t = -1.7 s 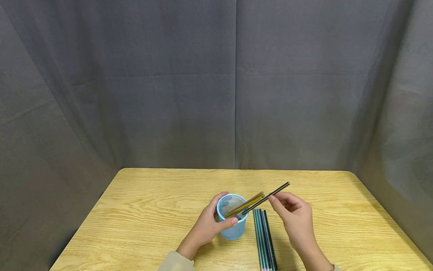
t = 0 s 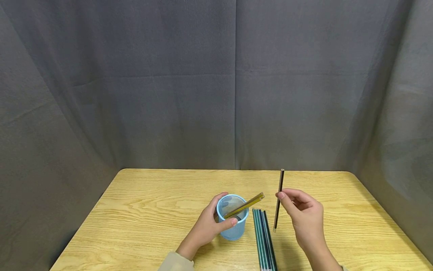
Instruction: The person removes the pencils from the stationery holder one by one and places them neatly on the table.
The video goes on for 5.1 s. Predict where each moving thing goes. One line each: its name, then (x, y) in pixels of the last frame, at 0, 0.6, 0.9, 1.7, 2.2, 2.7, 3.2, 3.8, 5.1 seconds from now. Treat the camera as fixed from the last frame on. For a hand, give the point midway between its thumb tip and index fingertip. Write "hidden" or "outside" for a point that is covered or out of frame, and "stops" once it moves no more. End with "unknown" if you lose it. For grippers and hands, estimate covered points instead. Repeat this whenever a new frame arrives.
black pencil: (279, 199) (278, 201) (277, 204) (277, 210) (277, 213) (276, 217) (275, 222) (275, 230) (273, 239)
right hand: (277, 190) (276, 190) (275, 190) (273, 191) (273, 194) (271, 198) (270, 203) (270, 210) (269, 221)

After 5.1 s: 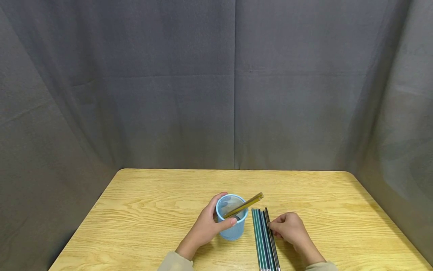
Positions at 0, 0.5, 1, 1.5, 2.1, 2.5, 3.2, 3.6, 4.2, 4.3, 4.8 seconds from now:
right hand: (268, 221) (269, 222) (268, 219) (269, 213) (268, 208) (268, 203) (265, 197) (260, 197) (252, 201) (251, 202) (249, 205)

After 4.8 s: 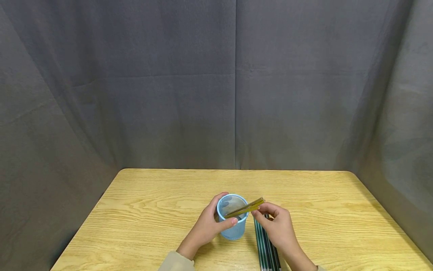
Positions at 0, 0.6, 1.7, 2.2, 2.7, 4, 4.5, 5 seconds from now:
yellow pencil: (248, 208) (251, 209) (255, 204) (259, 203) (262, 200) (278, 197) (279, 202) (279, 207)
right hand: (250, 205) (249, 207) (256, 200) (261, 198) (265, 195) (280, 188) (279, 188) (277, 191)

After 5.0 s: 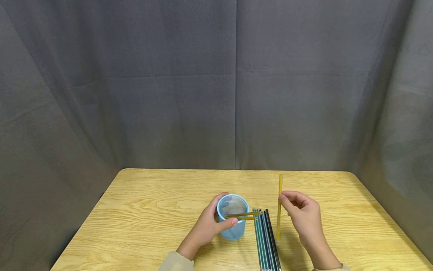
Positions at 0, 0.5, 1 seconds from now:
yellow pencil: (279, 208) (279, 218) hidden

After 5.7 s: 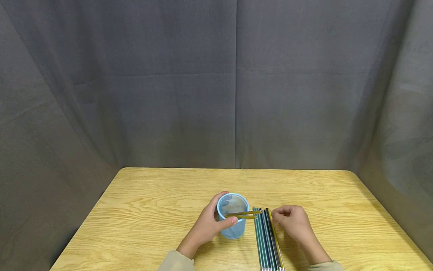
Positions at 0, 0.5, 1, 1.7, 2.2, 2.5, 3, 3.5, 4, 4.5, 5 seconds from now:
right hand: (270, 210) (268, 204) (267, 201) (262, 200) (258, 205) (255, 208) (251, 211) stops

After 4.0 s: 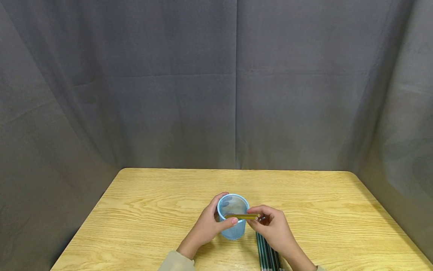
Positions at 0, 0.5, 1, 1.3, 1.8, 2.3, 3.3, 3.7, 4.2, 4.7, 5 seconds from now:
yellow pencil: (244, 215) (244, 215) (248, 213) (251, 209) (255, 207) (258, 206) (263, 203) (266, 202) (275, 201) (275, 205) (276, 209)
right hand: (246, 212) (245, 212) (248, 210) (251, 208) (255, 206) (258, 202) (266, 199) (270, 198) (275, 193) stops

